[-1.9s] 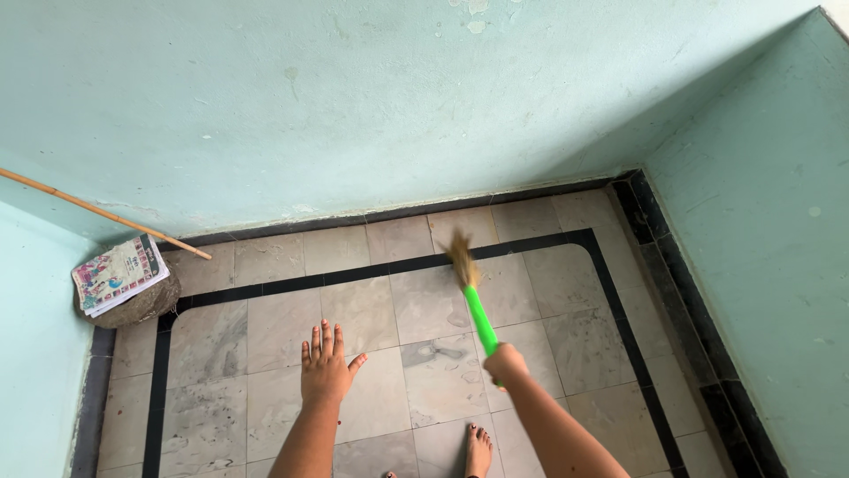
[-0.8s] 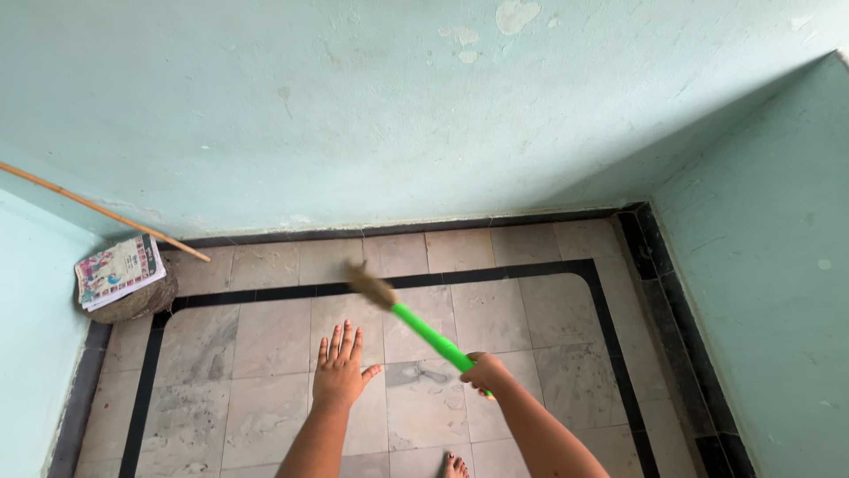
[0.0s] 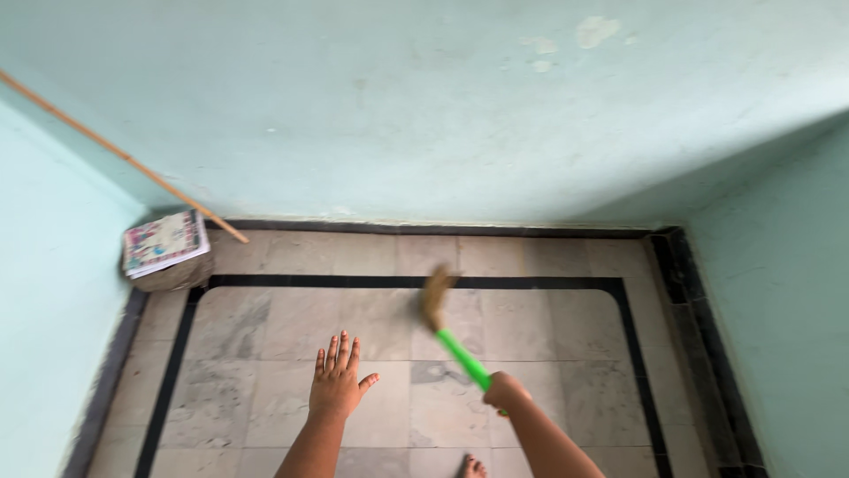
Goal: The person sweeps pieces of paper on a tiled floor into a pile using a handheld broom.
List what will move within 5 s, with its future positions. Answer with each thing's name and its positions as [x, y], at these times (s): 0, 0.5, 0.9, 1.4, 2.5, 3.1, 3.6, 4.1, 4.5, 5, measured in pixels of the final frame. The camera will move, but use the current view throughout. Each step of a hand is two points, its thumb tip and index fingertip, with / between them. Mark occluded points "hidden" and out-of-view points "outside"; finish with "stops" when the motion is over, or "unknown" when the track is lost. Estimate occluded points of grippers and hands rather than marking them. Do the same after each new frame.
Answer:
grass broom with green handle: [448, 341] [279, 388] [327, 323] [268, 335] [206, 336] [202, 331] [298, 293] [379, 324] [326, 306] [433, 333]
left hand: [379, 375]/[356, 338] [215, 419]/[190, 379] [181, 413]/[153, 378] [191, 380]/[167, 345] [55, 388]/[33, 349] [85, 378]/[69, 339] [190, 340]/[162, 309] [246, 329]/[220, 298] [245, 326]/[218, 295] [292, 324]/[275, 281]
right hand: [485, 400]/[488, 395] [334, 433]/[337, 418] [338, 389]/[346, 381] [319, 383]/[323, 364] [231, 395]/[242, 388] [243, 396]/[254, 375] [331, 363]/[339, 344] [393, 376]/[405, 382] [374, 375]/[373, 354] [437, 386]/[444, 389]

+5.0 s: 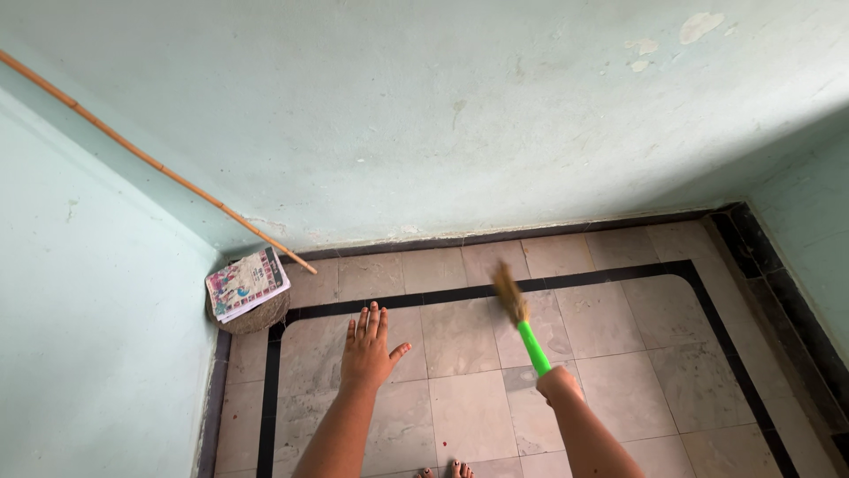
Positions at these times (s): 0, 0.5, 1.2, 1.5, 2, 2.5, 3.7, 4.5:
grass broom with green handle: [527, 335] [477, 340] [528, 316] [581, 333] [550, 300] [671, 314] [631, 311] [545, 351]
left hand: [411, 347]/[383, 309] [461, 335]/[428, 298] [535, 335]/[501, 299] [507, 336]/[472, 302] [524, 331]/[491, 293] [575, 339]/[539, 305] [641, 319]/[608, 284] [527, 378]/[489, 342]
right hand: [544, 385]/[549, 387] [537, 396]/[535, 381] [591, 377]/[585, 360] [615, 389]/[622, 390] [599, 381]/[602, 379] [691, 376]/[696, 380] [698, 371]/[689, 354] [590, 404]/[593, 396]

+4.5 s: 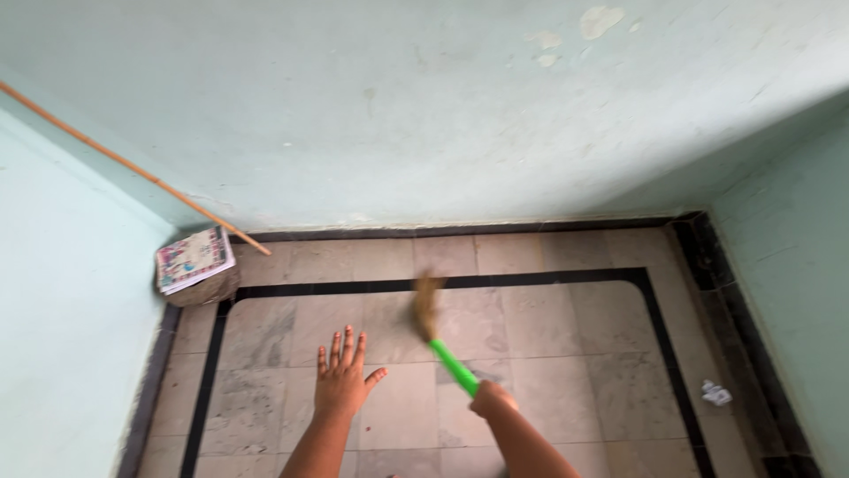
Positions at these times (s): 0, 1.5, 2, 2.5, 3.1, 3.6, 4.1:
grass broom with green handle: [440, 349] [395, 351] [296, 375] [321, 374] [336, 360] [151, 466] [337, 393]
left hand: [388, 372]/[361, 334] [270, 390]/[245, 351] [167, 390]/[147, 351] [154, 415]/[134, 374] [140, 454]/[103, 420] outside/[5, 477] outside/[77, 443]
right hand: [472, 405]/[480, 398] [426, 409]/[433, 408] [319, 428]/[331, 420] [359, 428]/[371, 420] [354, 412]/[366, 406] outside [337, 462]/[346, 461]

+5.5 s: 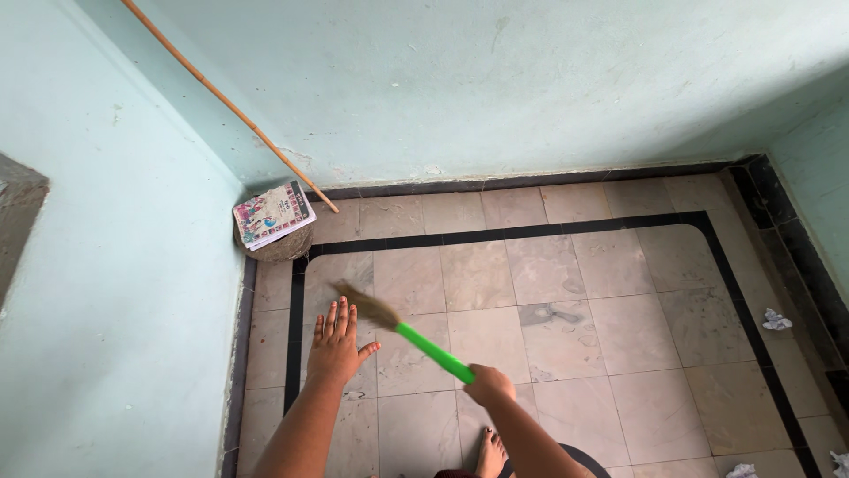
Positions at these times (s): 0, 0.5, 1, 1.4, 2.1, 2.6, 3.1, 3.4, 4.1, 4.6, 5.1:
grass broom with green handle: [411, 336] [554, 290] [519, 314] [579, 272] [635, 276] [554, 253] [668, 228] [627, 232] [649, 213] [761, 215] [776, 218]
left hand: [380, 346]/[352, 305] [450, 320]/[421, 282] [469, 306]/[439, 269] [489, 291]/[460, 255] [496, 237]/[478, 206] [533, 240]/[518, 206] [594, 228]/[571, 197] [622, 216]/[602, 182] [641, 207]/[619, 172] [656, 177]/[635, 146] [716, 183]/[697, 149]
right hand: [465, 389]/[467, 371] [553, 347]/[565, 362] [557, 371]/[565, 372] [581, 334]/[592, 335] [629, 321]/[639, 334] [599, 316]/[599, 308] [686, 292]/[690, 289] [683, 290]/[680, 284] [700, 274]/[697, 267] [742, 260]/[747, 266] [774, 261]/[775, 264]

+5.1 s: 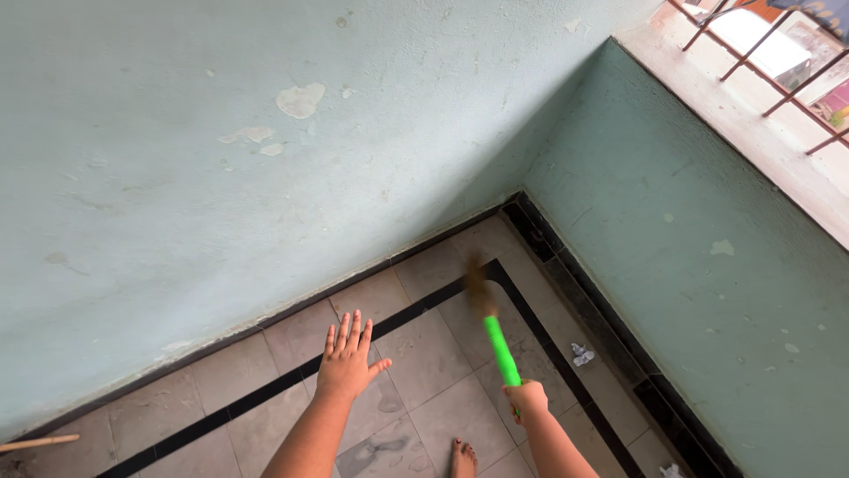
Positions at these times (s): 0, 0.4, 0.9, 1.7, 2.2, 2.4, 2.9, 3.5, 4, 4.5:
grass broom with green handle: [495, 331] [485, 284] [477, 285] [495, 345] [478, 378] [468, 401] [516, 411] [534, 417] [510, 469] [370, 473]
left hand: [392, 362]/[369, 319] [436, 345]/[413, 305] [437, 343]/[413, 302] [425, 377]/[408, 327] [411, 411]/[397, 359] [416, 421]/[402, 366] [436, 453]/[416, 395] [437, 466]/[408, 408] outside/[369, 436] outside
right hand: [502, 388]/[509, 383] [508, 345]/[516, 337] [493, 343]/[497, 346] [500, 417]/[506, 420] outside/[489, 471] outside outside outside outside outside

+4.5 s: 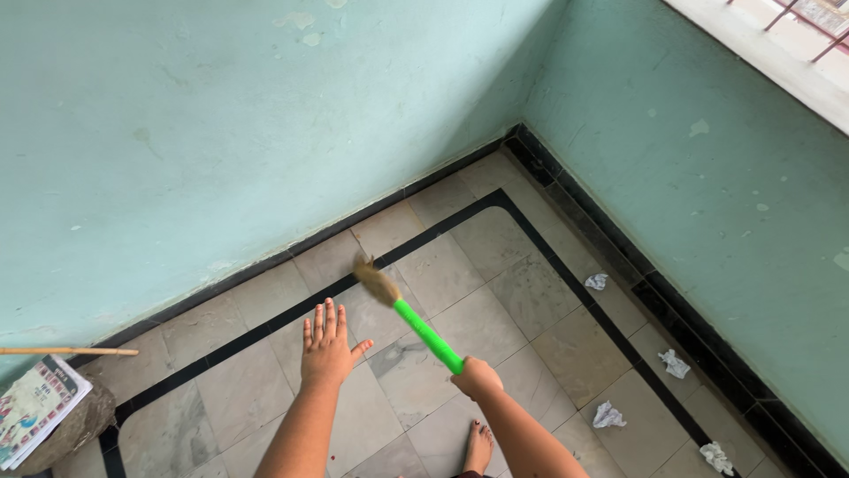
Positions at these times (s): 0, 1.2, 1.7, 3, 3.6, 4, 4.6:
grass broom with green handle: [409, 315] [462, 355] [471, 306] [491, 384] [472, 401] [401, 465] outside
left hand: [373, 342]/[340, 306] [373, 383]/[345, 338] [408, 384]/[382, 336] [450, 416]/[422, 365] [419, 476]/[375, 433] outside outside
right hand: [456, 379]/[465, 377] [499, 403]/[498, 400] [494, 362]/[490, 349] [551, 453]/[549, 447] [524, 451]/[524, 447] outside outside

